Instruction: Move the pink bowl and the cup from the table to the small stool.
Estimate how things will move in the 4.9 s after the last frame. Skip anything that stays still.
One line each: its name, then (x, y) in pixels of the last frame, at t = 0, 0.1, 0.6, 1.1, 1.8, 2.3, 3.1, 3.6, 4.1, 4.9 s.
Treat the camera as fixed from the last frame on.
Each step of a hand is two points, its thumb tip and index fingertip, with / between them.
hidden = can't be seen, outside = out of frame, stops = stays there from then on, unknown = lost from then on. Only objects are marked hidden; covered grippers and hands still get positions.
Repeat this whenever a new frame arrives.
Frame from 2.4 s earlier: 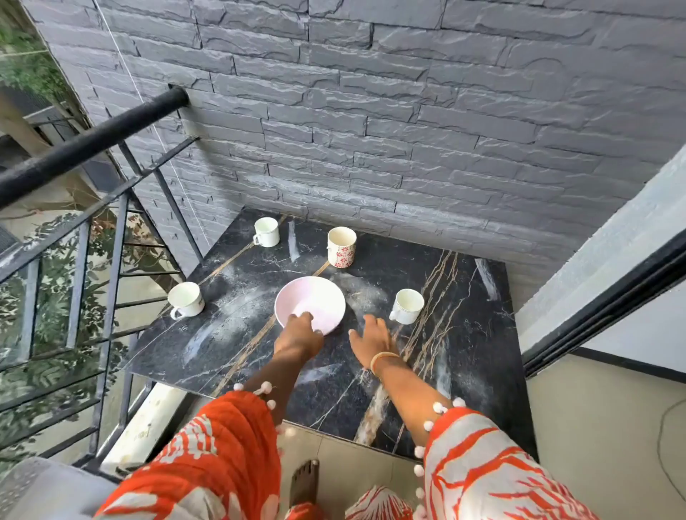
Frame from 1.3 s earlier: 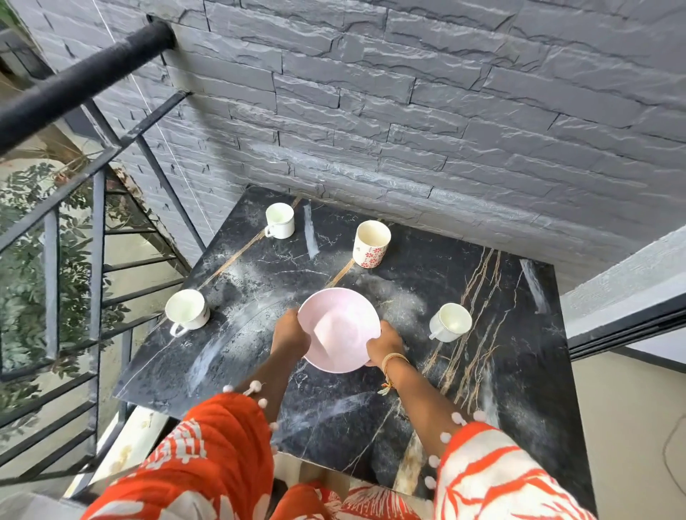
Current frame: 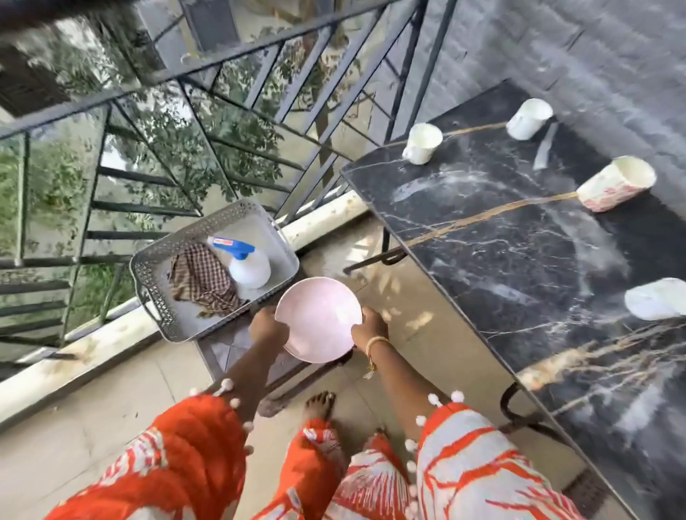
pink bowl: (318, 319) (311, 320) (296, 320) (295, 311) stops
red patterned mug: (616, 183) (616, 183) (616, 183) (616, 183) (616, 183) (616, 183) (621, 179) (608, 193) (562, 239) (270, 310)
small white cup: (657, 299) (657, 299) (657, 299) (657, 299) (657, 299) (657, 299) (635, 247) (626, 263) (590, 299) (357, 318)
left hand: (279, 328)/(285, 314) (272, 331)/(277, 316) (258, 331)/(261, 316) (321, 302)/(323, 283) (548, 295)/(554, 271) (596, 249)/(597, 236) (644, 198)/(612, 167) (621, 215)/(605, 179) (582, 269)/(548, 224) (300, 319)/(259, 302)
right hand: (358, 329)/(352, 317) (346, 328)/(341, 318) (323, 325)/(326, 319) (371, 304)/(383, 291) (599, 332)/(600, 318) (642, 307)/outside (629, 240)/(663, 233) (614, 257)/(650, 257) (571, 303)/(606, 293) (338, 343)/(357, 308)

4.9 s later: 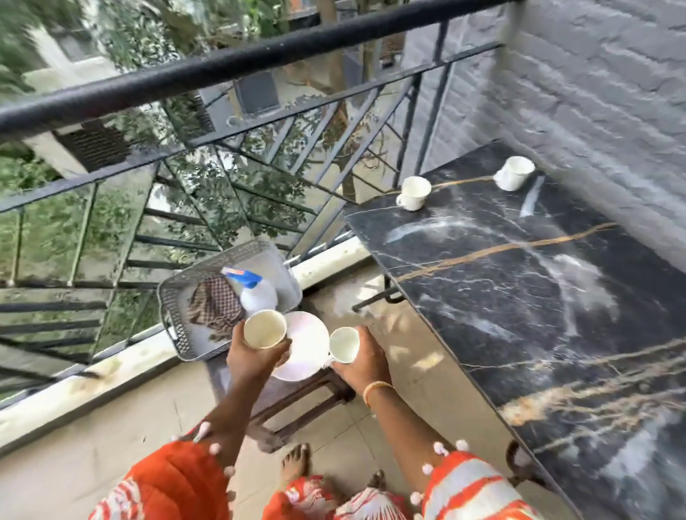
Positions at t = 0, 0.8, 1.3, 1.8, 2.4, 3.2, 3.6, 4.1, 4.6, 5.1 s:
red patterned mug: (265, 331) (235, 352) (237, 349) stops
small white cup: (344, 345) (288, 341) (294, 340) stops
small white cup: (414, 193) (414, 193) (414, 193) (414, 193) (414, 193) (414, 193) (414, 193) (433, 186) (454, 180) (454, 190)
small white cup: (514, 173) (514, 173) (514, 173) (514, 173) (514, 173) (514, 173) (514, 173) (514, 173) (510, 173) (499, 196)
left hand: (290, 340)/(256, 324) (255, 361)/(230, 342) (255, 360)/(230, 341) (261, 358)/(236, 339) (279, 370)/(270, 340) (420, 257)/(403, 233) (426, 209)/(397, 195) (447, 195)/(427, 181) (465, 187)/(444, 168) (465, 201)/(450, 177)
right hand: (323, 366)/(344, 335) (281, 357)/(297, 328) (311, 370)/(317, 365) (320, 375)/(322, 362) (311, 363)/(334, 351) (438, 278)/(449, 259) (465, 235)/(468, 225) (480, 212)/(482, 204) (499, 181)/(528, 158) (488, 202)/(508, 183)

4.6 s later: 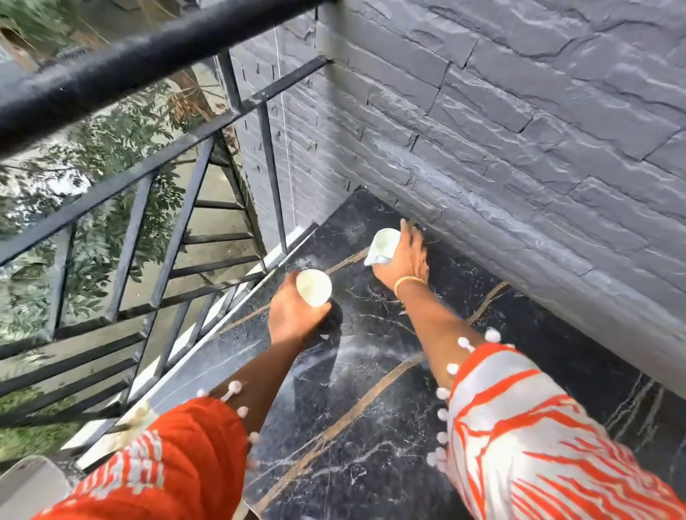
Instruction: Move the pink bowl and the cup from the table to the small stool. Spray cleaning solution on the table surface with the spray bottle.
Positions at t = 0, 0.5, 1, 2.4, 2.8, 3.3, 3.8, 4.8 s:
small white cup: (313, 288) (314, 314) outside outside outside outside outside hidden
small white cup: (385, 247) (376, 294) (346, 468) outside outside stops
left hand: (329, 303)/(296, 273) (332, 334)/(303, 297) outside/(256, 519) outside outside outside outside outside
right hand: (373, 268)/(400, 227) (365, 317)/(383, 281) outside/(349, 480) outside outside outside outside outside

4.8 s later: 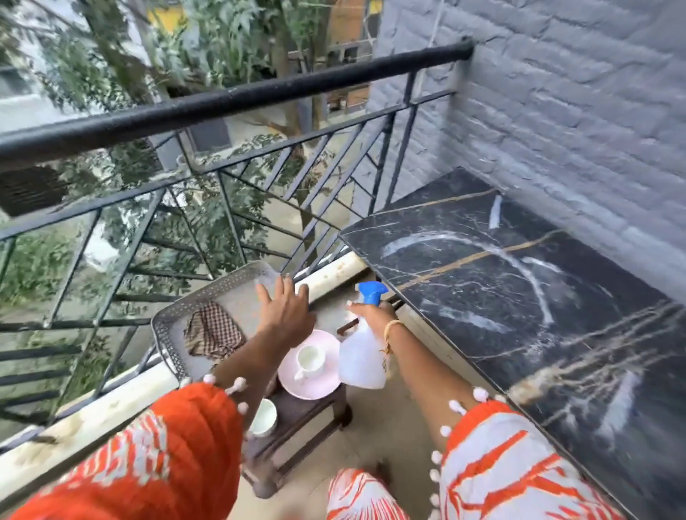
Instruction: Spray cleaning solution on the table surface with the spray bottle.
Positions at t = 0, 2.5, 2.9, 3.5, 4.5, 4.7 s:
spray bottle with blue nozzle: (364, 345) (493, 256) (498, 255) (506, 238) (518, 223) (527, 231)
right hand: (348, 304)/(359, 307) (474, 206)/(467, 216) (491, 202)/(484, 218) (500, 184)/(497, 204) (522, 168)/(515, 192) (535, 177)/(526, 201)

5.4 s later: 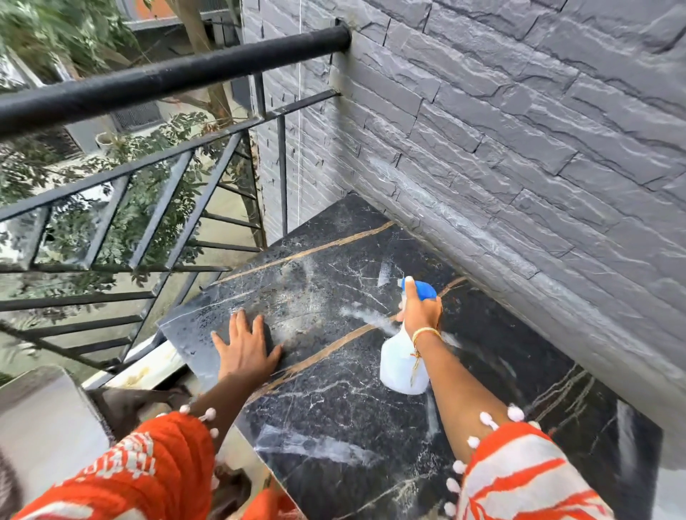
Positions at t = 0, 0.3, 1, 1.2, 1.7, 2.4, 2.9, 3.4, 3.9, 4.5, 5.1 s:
spray bottle with blue nozzle: (405, 350) (391, 370) (355, 431) (364, 474) outside (477, 497) (476, 446) (488, 424) (509, 453) (483, 369) (491, 428)
left hand: (281, 343)/(256, 317) (263, 366)/(238, 348) (238, 414)/(214, 392) (246, 450)/(228, 421) (295, 519)/(268, 481) (342, 472)/(324, 426) (360, 414)/(347, 375) (384, 405)/(375, 353) (384, 409)/(378, 352) (384, 409)/(378, 356) (378, 407)/(378, 356)
right hand: (404, 279)/(399, 294) (381, 293)/(372, 321) (304, 368)/(310, 389) (304, 410)/(308, 435) (368, 459)/(379, 486) (460, 401)/(453, 428) (476, 360)/(465, 383) (514, 345)/(496, 370) (547, 373)/(519, 393) (490, 293)/(476, 307) (476, 343)/(471, 355)

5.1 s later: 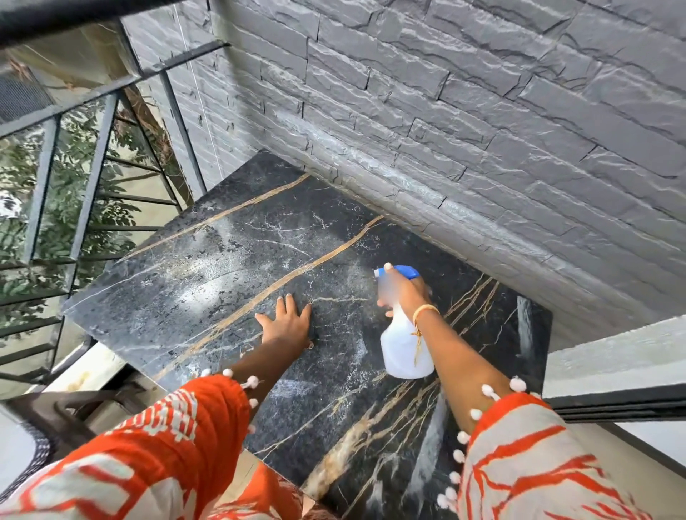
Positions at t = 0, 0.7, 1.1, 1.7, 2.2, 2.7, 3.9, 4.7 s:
spray bottle with blue nozzle: (405, 336) (487, 387) (477, 476) outside outside (559, 472) (598, 501) outside
left hand: (310, 345)/(306, 300) (346, 433)/(320, 405) (353, 496)/(303, 466) outside/(309, 499) outside/(327, 506) (425, 519)/(372, 481) outside/(376, 496) outside
right hand: (385, 266)/(382, 277) (480, 316)/(468, 329) (433, 397)/(432, 421) (430, 456)/(427, 487) (475, 428)/(464, 451) (544, 386)/(532, 409) (526, 436)/(533, 469) (538, 491)/(546, 518)

